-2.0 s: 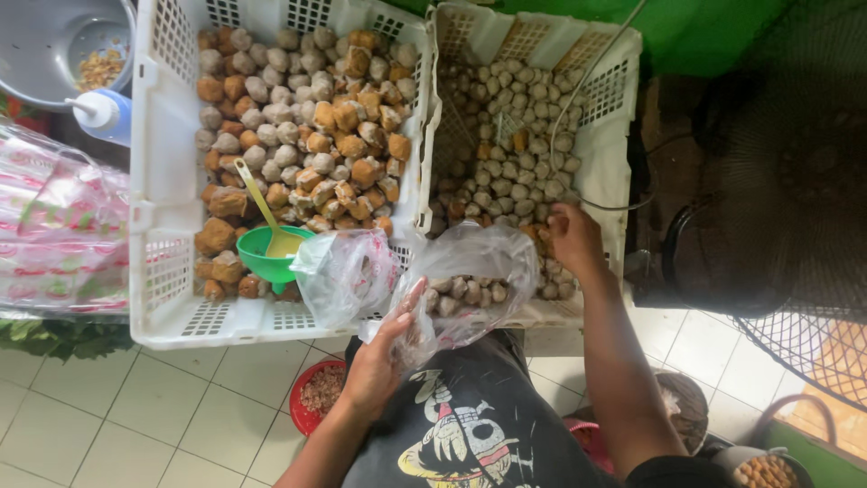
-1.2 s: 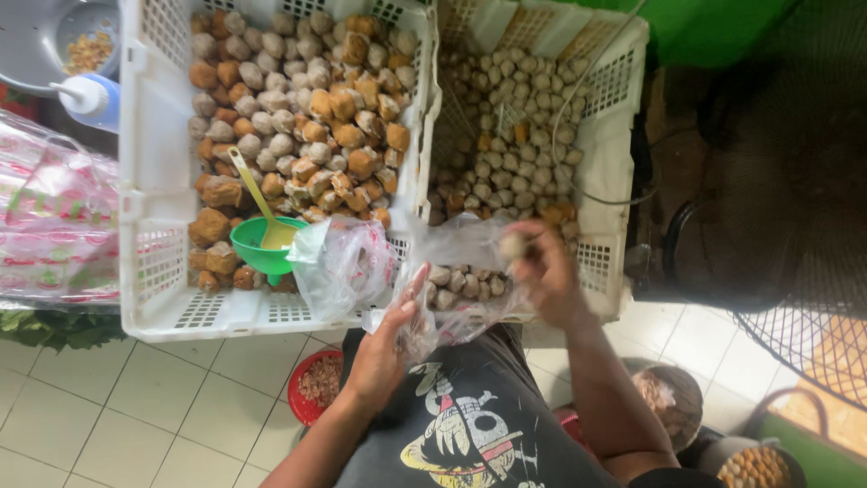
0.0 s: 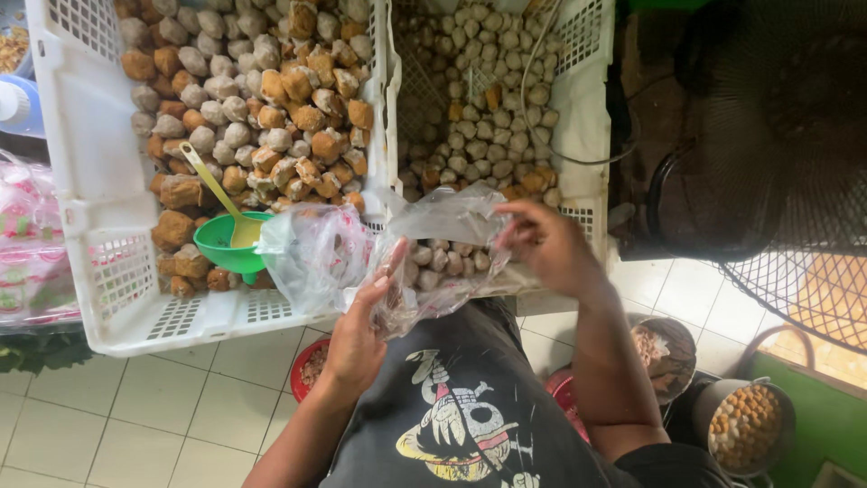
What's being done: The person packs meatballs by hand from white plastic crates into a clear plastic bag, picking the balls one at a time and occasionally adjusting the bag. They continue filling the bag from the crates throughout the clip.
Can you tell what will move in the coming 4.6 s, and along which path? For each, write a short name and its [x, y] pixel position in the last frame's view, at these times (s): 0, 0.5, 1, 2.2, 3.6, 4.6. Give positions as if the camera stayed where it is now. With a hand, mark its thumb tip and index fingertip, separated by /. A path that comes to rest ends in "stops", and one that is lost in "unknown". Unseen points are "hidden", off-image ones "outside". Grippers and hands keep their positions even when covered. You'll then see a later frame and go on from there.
left hand: [382, 284]/[403, 246] [378, 284]/[401, 247] [384, 288]/[407, 252] [392, 287]/[411, 251] [387, 284]/[408, 248] [403, 279]/[420, 244]
right hand: [495, 248]/[492, 222] [520, 253]/[543, 238] [525, 256]/[536, 248] [478, 272]/[476, 247] [468, 303]/[448, 273] [560, 244]/[540, 224]

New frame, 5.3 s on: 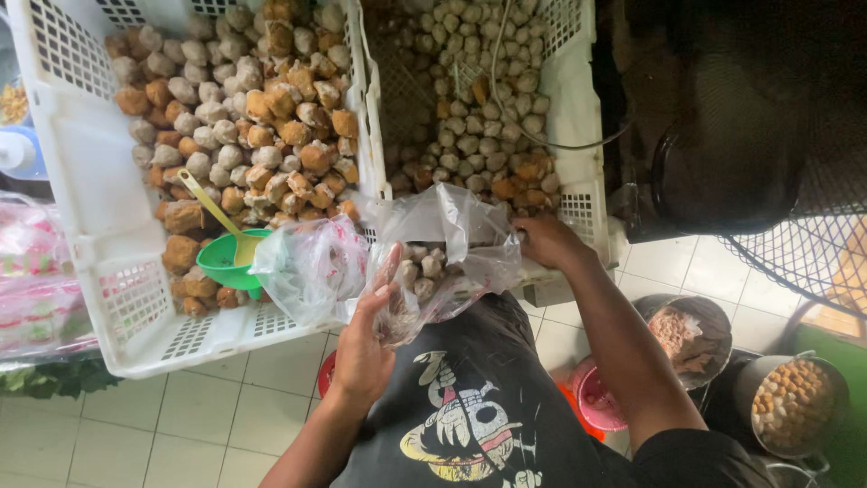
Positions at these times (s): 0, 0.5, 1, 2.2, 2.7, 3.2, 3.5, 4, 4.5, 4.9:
clear plastic bag: [436, 262] [436, 258] [434, 262] [437, 254] [435, 243] [438, 247] [435, 247] [427, 256] stops
left hand: [381, 293]/[399, 254] [386, 290]/[407, 251] [377, 299]/[400, 260] [382, 294]/[402, 253] [370, 286]/[390, 246] [373, 290]/[394, 249] [379, 289]/[397, 249] [362, 295]/[381, 254] [370, 293]/[389, 251] [362, 293]/[382, 250]
right hand: [514, 252]/[515, 233] [498, 223]/[488, 220] [526, 203]/[536, 197] [518, 224]/[521, 207] [521, 216]/[539, 221] [511, 220]/[523, 211] [489, 246]/[490, 239] [530, 250]/[532, 236] [470, 307]/[461, 291] [535, 207]/[534, 199]

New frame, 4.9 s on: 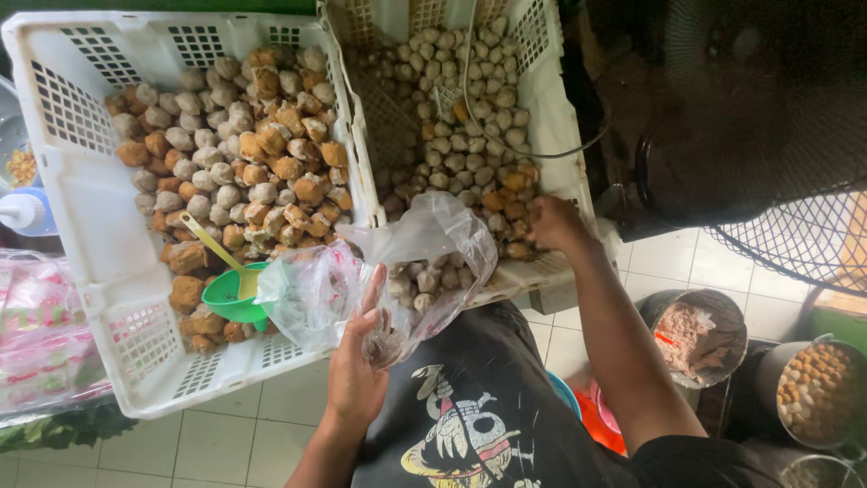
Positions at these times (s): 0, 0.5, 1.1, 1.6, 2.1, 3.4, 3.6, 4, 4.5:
clear plastic bag: [427, 271] [432, 275] [438, 276] [432, 271] [434, 273] [490, 262] [407, 203] [162, 231] [164, 325]
left hand: [367, 317]/[384, 274] [375, 321]/[389, 277] [367, 317]/[380, 275] [371, 319]/[384, 278] [367, 320]/[380, 278] [438, 209]/[475, 156] [216, 138]/[279, 169] outside [101, 447]/[107, 383]
right hand: [529, 217]/[527, 209] [498, 199]/[514, 182] [525, 201]/[525, 192] [532, 225]/[531, 220] [513, 214]/[515, 206] [532, 248]/[541, 190] [497, 276]/[506, 252] [335, 216]/[342, 205] [268, 217]/[257, 197]

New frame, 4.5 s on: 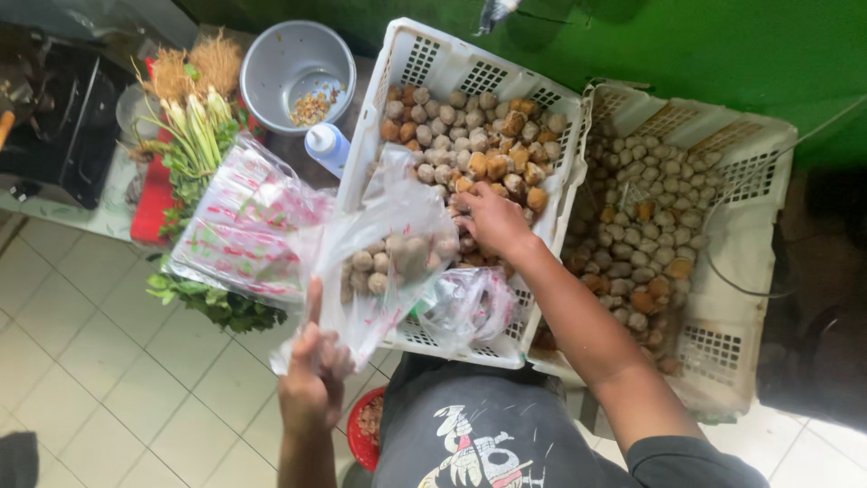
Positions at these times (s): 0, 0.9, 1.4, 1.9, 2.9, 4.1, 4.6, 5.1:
clear plastic bag: [379, 264] [369, 265] [382, 269] [379, 261] [381, 271] [370, 259] [355, 260] [364, 256]
left hand: [310, 328]/[319, 285] [329, 321]/[339, 281] [328, 318]/[343, 279] [335, 298]/[349, 260] [320, 304]/[342, 302] [303, 304]/[320, 271] [293, 297]/[308, 266] [296, 296]/[314, 263]
right hand: [457, 222]/[456, 203] [380, 272]/[393, 234] [437, 174]/[450, 151] [408, 230]/[413, 214] [388, 276]/[375, 240] [455, 140]/[464, 116] [344, 274]/[335, 256] [449, 180]/[446, 164]

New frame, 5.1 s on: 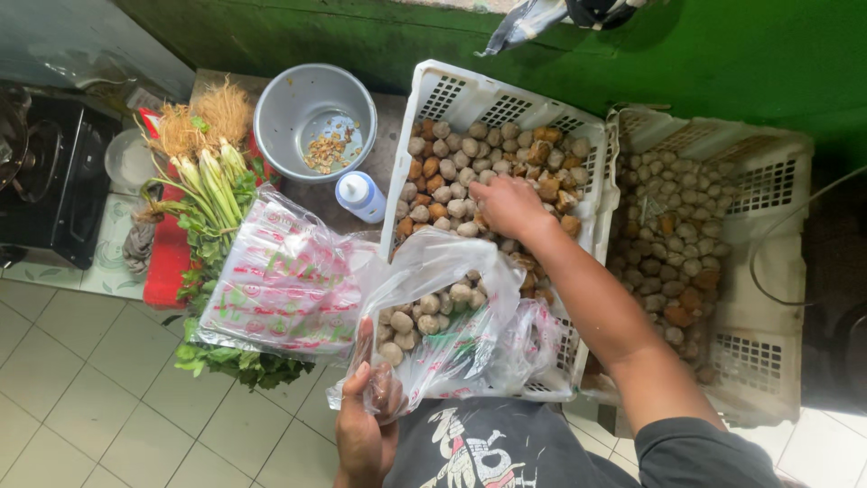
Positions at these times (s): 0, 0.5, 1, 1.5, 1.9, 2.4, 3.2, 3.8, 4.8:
clear plastic bag: [427, 312] [420, 311] [432, 311] [416, 315] [435, 308] [418, 310] [419, 306] [428, 309] [432, 279]
left hand: [364, 367]/[371, 322] [381, 354]/[389, 309] [373, 368]/[381, 323] [371, 358]/[375, 315] [376, 363]/[384, 320] [365, 352]/[373, 307] [374, 344]/[379, 299] [370, 350]/[380, 306] [417, 326]/[415, 297]
right hand: [486, 211]/[482, 195] [456, 312]/[446, 302] [502, 175]/[497, 159] [434, 307]/[430, 262] [476, 181]/[490, 165] [434, 266]/[426, 251] [452, 292]/[431, 264] [451, 171]/[464, 157] [469, 264]/[454, 247]

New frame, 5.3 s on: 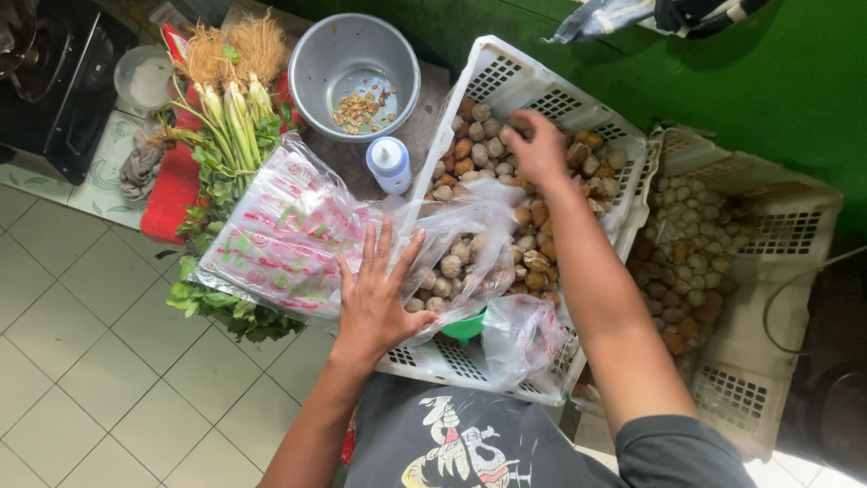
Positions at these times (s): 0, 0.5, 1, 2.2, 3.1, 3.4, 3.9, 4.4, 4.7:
left hand: [436, 322]/[421, 232] [436, 321]/[420, 232] [430, 326]/[423, 240] [428, 325]/[419, 239] [428, 324]/[421, 233] [433, 325]/[418, 233] [438, 294]/[418, 233] [427, 290]/[416, 234] [425, 289]/[415, 237]
right hand: [505, 132]/[514, 113] [455, 272]/[448, 259] [492, 274]/[495, 264] [482, 166]/[481, 149] [491, 298]/[482, 256] [485, 183]/[487, 173] [479, 213]/[483, 192] [474, 175]/[481, 161] [466, 182]/[472, 172]

